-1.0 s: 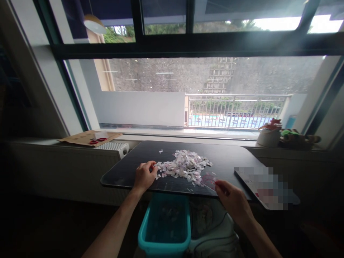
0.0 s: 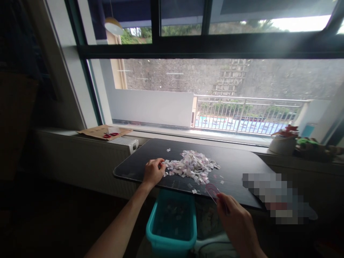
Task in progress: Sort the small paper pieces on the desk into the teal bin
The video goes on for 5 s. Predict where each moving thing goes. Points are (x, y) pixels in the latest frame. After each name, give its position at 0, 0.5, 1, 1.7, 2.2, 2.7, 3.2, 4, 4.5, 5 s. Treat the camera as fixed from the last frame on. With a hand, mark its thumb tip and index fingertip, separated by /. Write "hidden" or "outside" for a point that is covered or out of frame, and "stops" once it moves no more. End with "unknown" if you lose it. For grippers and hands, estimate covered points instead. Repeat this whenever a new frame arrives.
clear pink plastic protractor: (213, 192) (209, 194) (193, 189) (215, 187) (207, 179) (199, 184) (206, 184) (194, 189) (193, 186) (186, 192)
right hand: (221, 200)/(217, 200) (216, 203)/(213, 200) (202, 195)/(198, 195) (222, 194)/(217, 188) (217, 183)/(211, 181) (207, 186)/(200, 183) (215, 188)/(209, 184) (202, 193)/(196, 191) (200, 191)/(194, 187) (198, 195)/(190, 195)

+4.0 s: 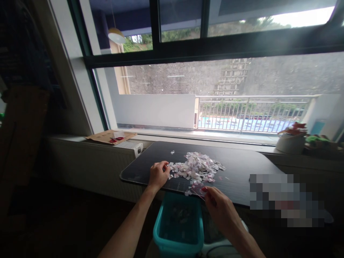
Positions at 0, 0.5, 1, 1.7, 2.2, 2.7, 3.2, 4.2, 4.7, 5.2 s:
clear pink plastic protractor: (199, 191) (198, 188) (192, 194) (207, 183) (215, 185) (224, 189) (223, 185) (226, 187) (226, 188) (227, 191)
right hand: (208, 195)/(201, 193) (205, 192)/(199, 189) (203, 197)/(195, 197) (215, 185)/(209, 182) (221, 187)/(217, 185) (234, 190)/(229, 187) (232, 188)/(228, 185) (234, 189)/(229, 186) (234, 191)/(230, 188) (235, 194)/(230, 191)

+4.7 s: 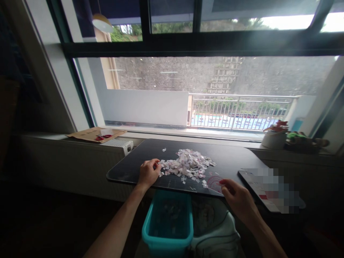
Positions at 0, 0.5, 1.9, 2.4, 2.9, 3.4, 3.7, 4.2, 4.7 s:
clear pink plastic protractor: (216, 184) (216, 186) (216, 189) (216, 188) (215, 189) (201, 183) (191, 178) (212, 189) (213, 187)
right hand: (224, 186)/(220, 184) (224, 189)/(220, 186) (225, 191)/(221, 190) (224, 190)/(220, 189) (224, 191)/(219, 188) (209, 185)/(205, 182) (198, 180)/(193, 180) (220, 191)/(215, 190) (221, 190)/(218, 188)

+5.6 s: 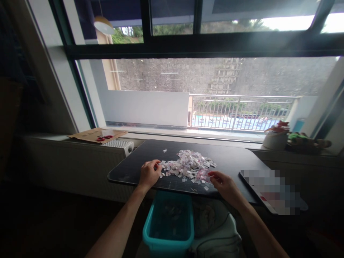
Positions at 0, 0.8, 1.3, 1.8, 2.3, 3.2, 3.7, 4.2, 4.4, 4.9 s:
clear pink plastic protractor: (204, 176) (200, 181) (205, 182) (205, 183) (211, 188) (206, 184) (197, 188) (192, 186) (202, 184) (197, 188)
right hand: (212, 178)/(209, 176) (206, 182)/(202, 180) (213, 184)/(209, 183) (213, 185)/(209, 184) (218, 188)/(213, 188) (215, 191)/(209, 185) (206, 194)/(199, 190) (200, 190)/(194, 186) (209, 192)/(203, 186) (205, 197)/(199, 192)

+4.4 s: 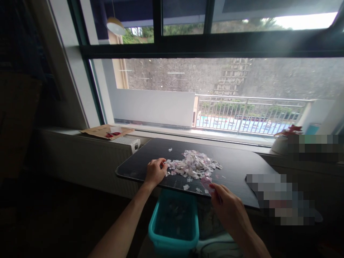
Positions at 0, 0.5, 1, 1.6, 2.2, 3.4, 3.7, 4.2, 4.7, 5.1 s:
clear pink plastic protractor: (207, 184) (202, 188) (193, 193) (194, 187) (194, 186) (213, 188) (214, 190) (226, 185) (219, 184) (224, 188)
right hand: (215, 193)/(208, 187) (210, 198)/(204, 193) (202, 199)/(196, 195) (204, 194)/(197, 190) (203, 191)/(196, 189) (223, 191)/(216, 189) (224, 191)/(218, 192) (234, 188)/(230, 188) (228, 188)/(222, 187) (235, 189)/(230, 189)

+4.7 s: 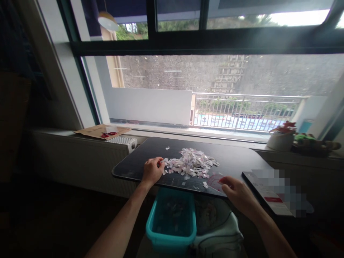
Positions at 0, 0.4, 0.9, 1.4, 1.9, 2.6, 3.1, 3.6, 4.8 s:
clear pink plastic protractor: (217, 182) (222, 185) (225, 180) (215, 178) (215, 179) (223, 180) (194, 185) (197, 179) (184, 183)
right hand: (225, 185)/(219, 184) (232, 186)/(228, 186) (234, 184)/(230, 183) (222, 184)/(218, 182) (223, 183)/(218, 182) (230, 183)/(226, 182) (204, 190)/(199, 189) (202, 184)/(196, 182) (193, 186)/(187, 185)

